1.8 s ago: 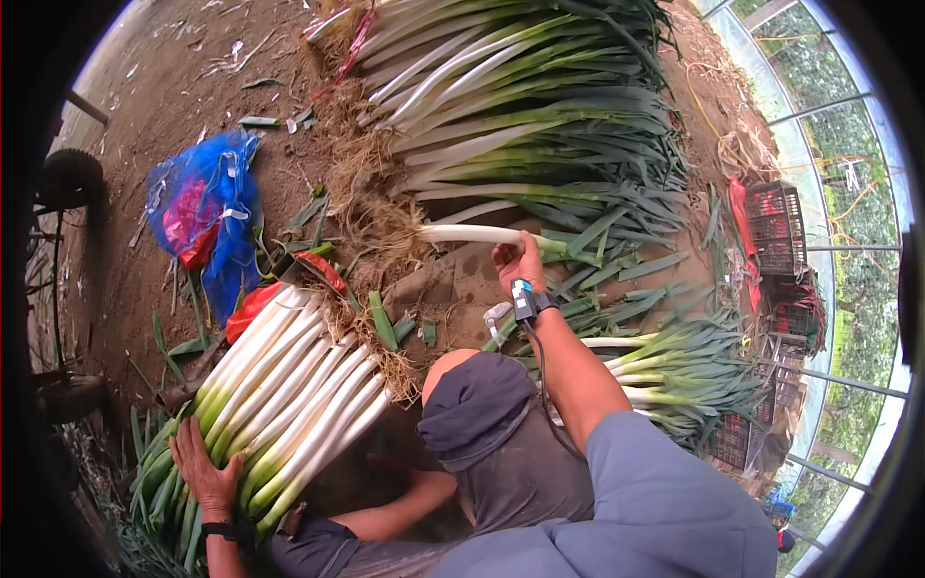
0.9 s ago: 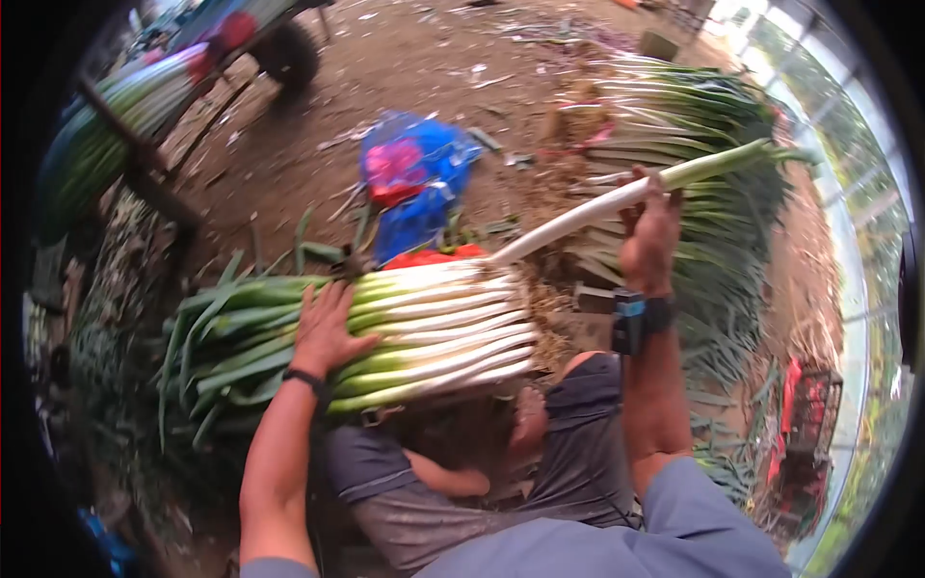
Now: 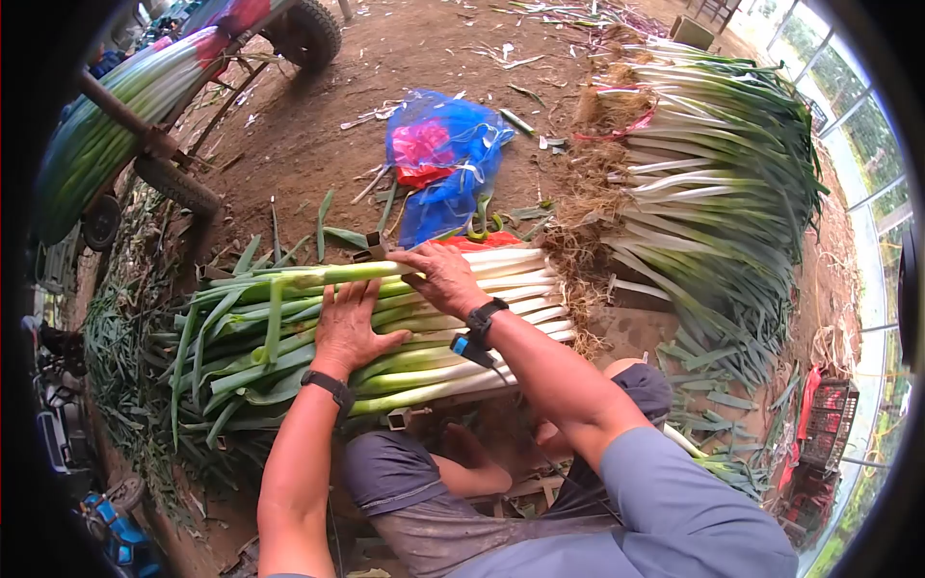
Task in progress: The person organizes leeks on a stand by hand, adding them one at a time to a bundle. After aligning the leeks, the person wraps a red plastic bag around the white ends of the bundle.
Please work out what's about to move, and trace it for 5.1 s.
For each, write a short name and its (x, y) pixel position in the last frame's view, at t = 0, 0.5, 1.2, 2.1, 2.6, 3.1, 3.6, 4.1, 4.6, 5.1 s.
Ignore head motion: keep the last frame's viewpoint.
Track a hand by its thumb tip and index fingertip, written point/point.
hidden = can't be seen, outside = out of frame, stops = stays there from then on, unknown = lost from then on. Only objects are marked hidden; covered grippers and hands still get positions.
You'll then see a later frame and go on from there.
leek with short broken leaves: (397, 267) (395, 272) (417, 272) (406, 272) stops
leek with long green leaves: hidden hidden hidden hidden hidden (696, 192) (712, 246) (704, 189) (343, 312) (320, 286)
left hand: (404, 336)/(373, 277) (405, 336)/(377, 287) (405, 313)/(367, 267) (399, 324)/(364, 268) (391, 326)/(360, 269) (407, 321)/(364, 269) (409, 317)/(367, 265) stops
right hand: (404, 280)/(390, 254) (428, 268)/(423, 251) (469, 271)/(464, 252) (616, 236)/(600, 245) (666, 213)/(666, 215) (687, 186)/(683, 182) (728, 232)/(718, 224) (760, 151)/(708, 121) (358, 319)/(347, 300) (382, 292)/(369, 271)

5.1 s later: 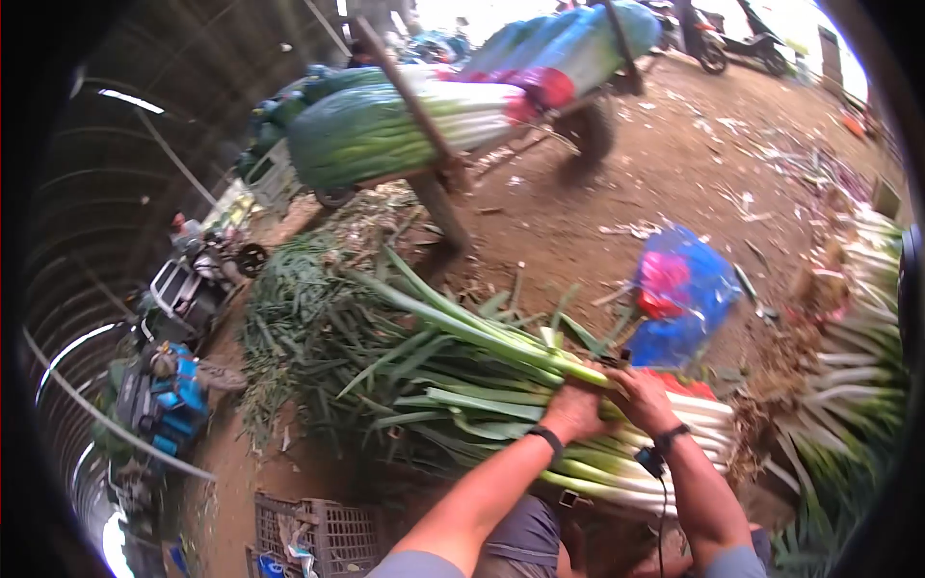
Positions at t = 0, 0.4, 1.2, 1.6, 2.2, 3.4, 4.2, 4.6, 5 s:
leek with long green leaves: (564, 367) (570, 360) (597, 363) (616, 364) (596, 364) (618, 374) (605, 369) (601, 381) (597, 381)
left hand: (615, 420)/(605, 377) (617, 424)/(602, 378) (612, 424)/(597, 376) (616, 423)/(606, 373) (618, 425)/(601, 377) (615, 427)/(607, 375) (605, 390)/(598, 361) (602, 381)/(582, 353) (582, 348)/(564, 345)
right hand: (610, 396)/(608, 375) (656, 406)/(667, 388) (665, 398)/(677, 389) (649, 385)/(661, 373) (663, 396)/(677, 393) (687, 402)/(696, 404) (662, 394)/(665, 388) (658, 388)/(659, 394) (649, 392)/(650, 381)

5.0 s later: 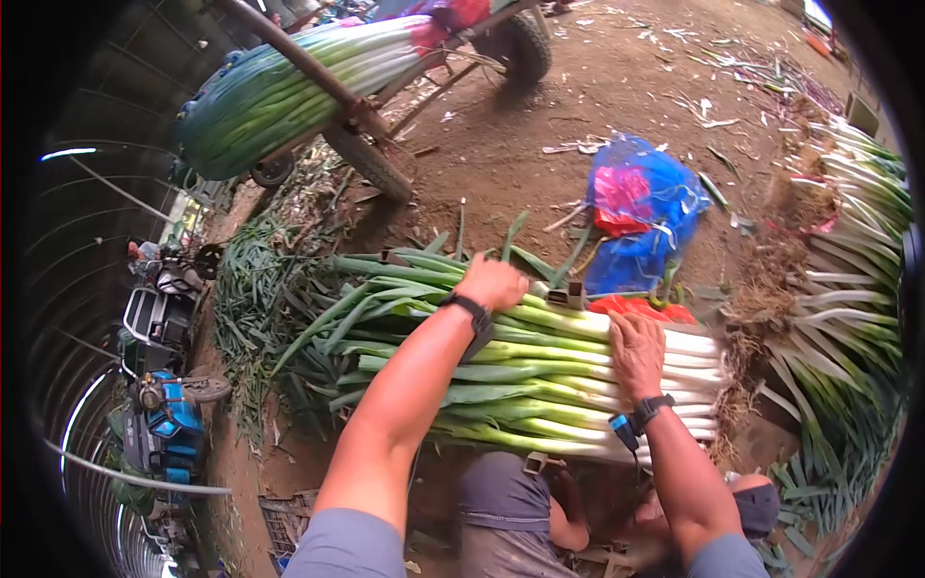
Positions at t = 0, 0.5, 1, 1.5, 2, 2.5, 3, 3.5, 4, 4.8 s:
green leek leaf pieces: hidden (431, 241) (413, 246) (356, 259) hidden hidden hidden hidden hidden hidden
left hand: (527, 286)/(509, 285) (453, 261)/(436, 264) (428, 288)/(424, 283) (389, 280)/(389, 274) (469, 279)/(459, 272) (534, 328)/(524, 292) (522, 296)/(507, 268) (538, 319)/(523, 284) (531, 398)/(525, 346) (533, 398)/(526, 341)
right hand: (614, 328)/(614, 315) (613, 329)/(615, 315) (614, 330)/(615, 316) (614, 327)/(616, 314) (614, 327)/(615, 314) (612, 326)/(614, 307) (598, 354)/(609, 324) (586, 364)/(611, 328) (590, 367)/(612, 332) (652, 371)/(658, 347)

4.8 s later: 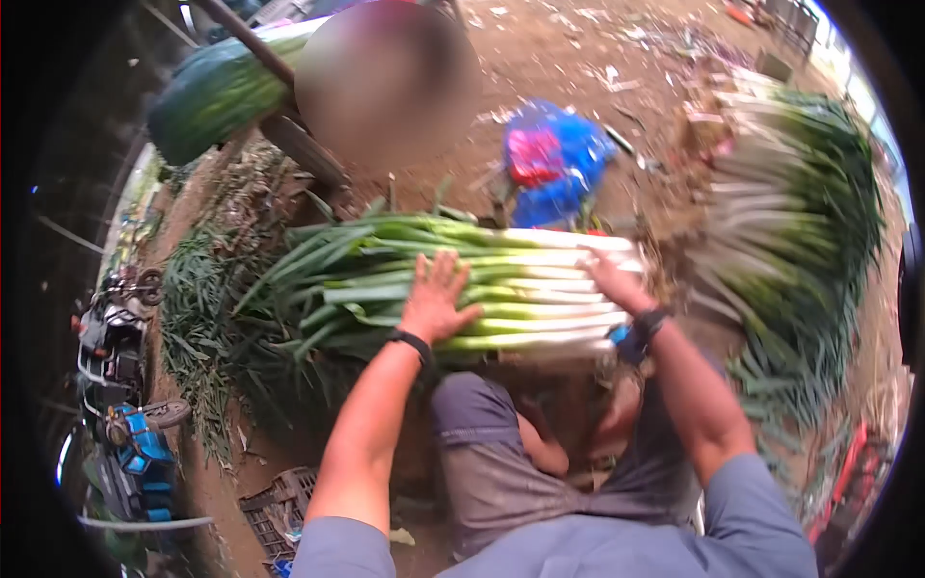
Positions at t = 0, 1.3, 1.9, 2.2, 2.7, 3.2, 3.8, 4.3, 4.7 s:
left hand: (481, 309)/(466, 262) (458, 350)/(466, 334) (456, 350)/(464, 339) (469, 351)/(487, 324) (472, 352)/(491, 323) (475, 352)/(492, 325) (476, 356)/(493, 323) (471, 351)/(493, 305) (473, 352)/(487, 316)
right hand: (578, 264)/(581, 249) (591, 347)/(589, 329) (591, 343)/(595, 318) (590, 342)/(598, 324) (590, 345)/(613, 327) (595, 340)/(608, 317) (598, 331)/(614, 306) (595, 328)/(604, 317) (596, 328)/(599, 320)

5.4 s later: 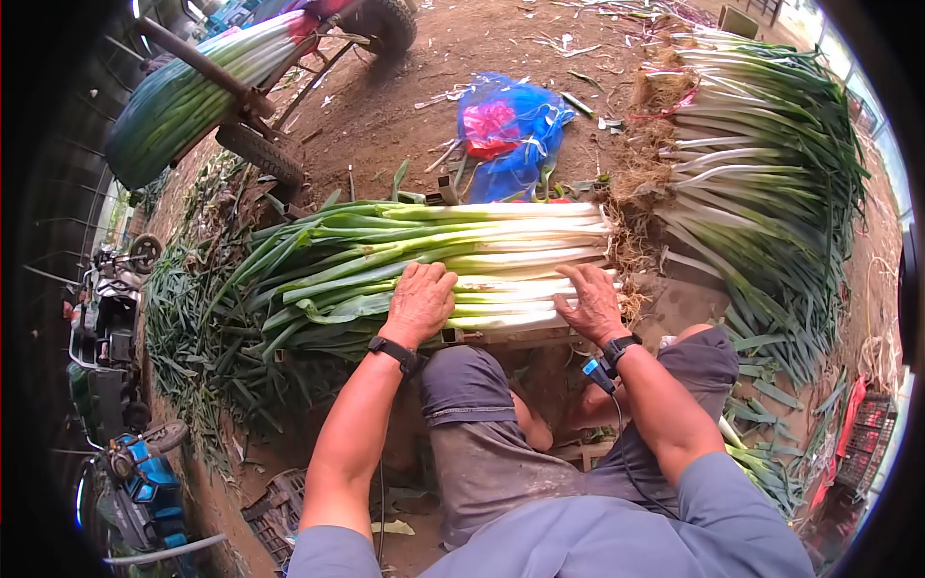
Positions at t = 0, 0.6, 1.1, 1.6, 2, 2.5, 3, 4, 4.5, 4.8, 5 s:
left hand: (448, 293)/(451, 280) (453, 300)/(453, 284) (456, 299)/(453, 284) (458, 291)/(452, 278) (464, 284)/(453, 270) (448, 281)/(439, 272) (449, 292)/(439, 280) (454, 292)/(434, 263) stops
right hand: (559, 295)/(560, 279) (559, 300)/(555, 285) (547, 279)/(543, 257) (531, 264)/(529, 254) (522, 279)/(523, 269) (524, 284)/(528, 272) (536, 263)/(537, 234) (526, 277)/(520, 260) (546, 260)/(553, 228) (544, 259)/(552, 228) (523, 233)/(531, 200)

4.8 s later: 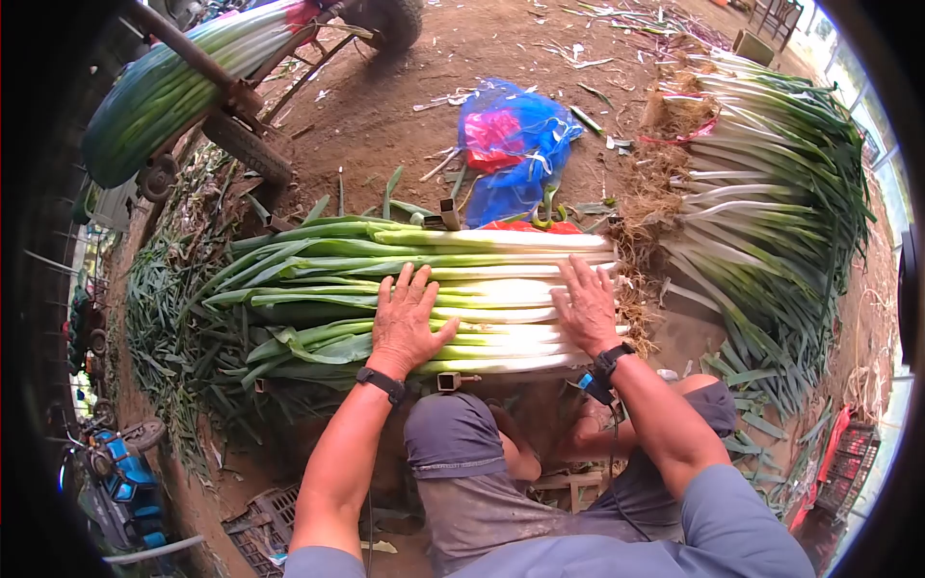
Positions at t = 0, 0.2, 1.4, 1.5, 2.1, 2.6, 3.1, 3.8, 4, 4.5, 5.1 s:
leek with short broken leaves: (465, 238) (465, 238) (496, 219) (516, 202) (845, 268) (734, 461) (738, 419) stops
slender leek: hidden hidden hidden hidden hidden (721, 300) (721, 300) (703, 293) (718, 302) (720, 369) (691, 367)
left hand: (452, 322)/(432, 285) (453, 322)/(434, 284) (450, 317)/(438, 281) (450, 317)/(438, 281) (438, 312)/(432, 278) (432, 311)/(431, 276) (424, 316)/(426, 279) (432, 312)/(427, 277) (433, 311)/(428, 276) (425, 312)/(428, 278) (437, 313)/(430, 278)
right hand: (550, 293)/(561, 259) (530, 264)/(540, 228) (545, 218)/(547, 210) (577, 200)/(575, 189) (836, 318)/(831, 317) (734, 449)/(731, 451) (729, 338)/(724, 336) (703, 281)/(697, 284) (714, 285)/(704, 292) (718, 357)/(707, 360) (691, 292)/(700, 283)

